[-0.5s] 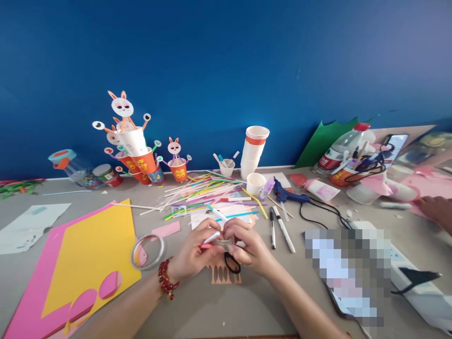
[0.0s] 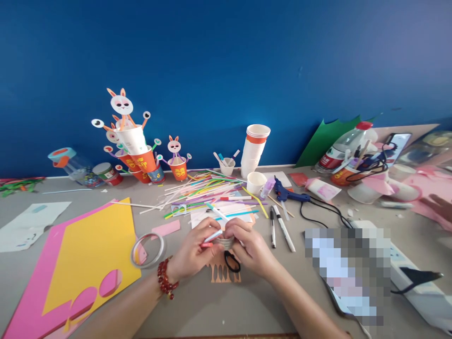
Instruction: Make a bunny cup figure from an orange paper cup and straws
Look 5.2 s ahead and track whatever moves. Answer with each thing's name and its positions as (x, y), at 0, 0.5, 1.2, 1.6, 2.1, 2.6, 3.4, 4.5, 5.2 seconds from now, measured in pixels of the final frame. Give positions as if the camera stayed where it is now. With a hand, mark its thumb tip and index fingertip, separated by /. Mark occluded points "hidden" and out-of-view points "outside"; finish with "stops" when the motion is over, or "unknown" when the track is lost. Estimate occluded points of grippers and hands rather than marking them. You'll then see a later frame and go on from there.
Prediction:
clear tape roll: (225, 242) (225, 243) (225, 243) (225, 243) (224, 243) (223, 240) (223, 234) (221, 236) (220, 250)
red and white straw bunch: (210, 239) (211, 240) (210, 239) (210, 240) (211, 239) (201, 234) (200, 236) (193, 241) (198, 241)
left hand: (224, 245)/(226, 243) (225, 245)/(226, 243) (225, 246)/(225, 245) (226, 246)/(225, 245) (225, 245)/(225, 245) (219, 241)/(219, 245) (216, 231)/(214, 235) (210, 230)/(208, 236) (221, 238)/(215, 244)
right hand: (236, 244)/(227, 243) (237, 245)/(228, 245) (235, 246)/(227, 245) (233, 247)/(226, 245) (234, 249)/(225, 245) (232, 250)/(223, 241) (224, 241)/(226, 241) (222, 239)/(238, 244) (225, 249)/(224, 237)

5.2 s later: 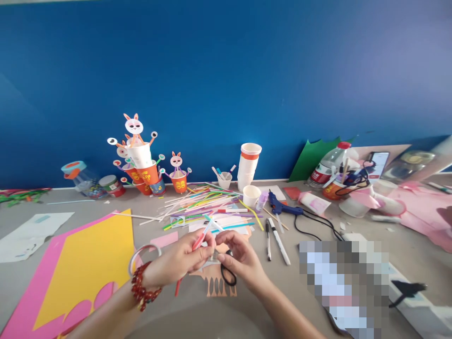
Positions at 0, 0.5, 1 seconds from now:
clear tape roll: (215, 257) (220, 275) (243, 281)
red and white straw bunch: (195, 248) (196, 246) (190, 258)
left hand: (216, 245)/(211, 251) (219, 247)/(211, 252) (208, 235)/(209, 249)
right hand: (220, 256)/(220, 246) (220, 259)/(222, 258) (238, 260)/(237, 257)

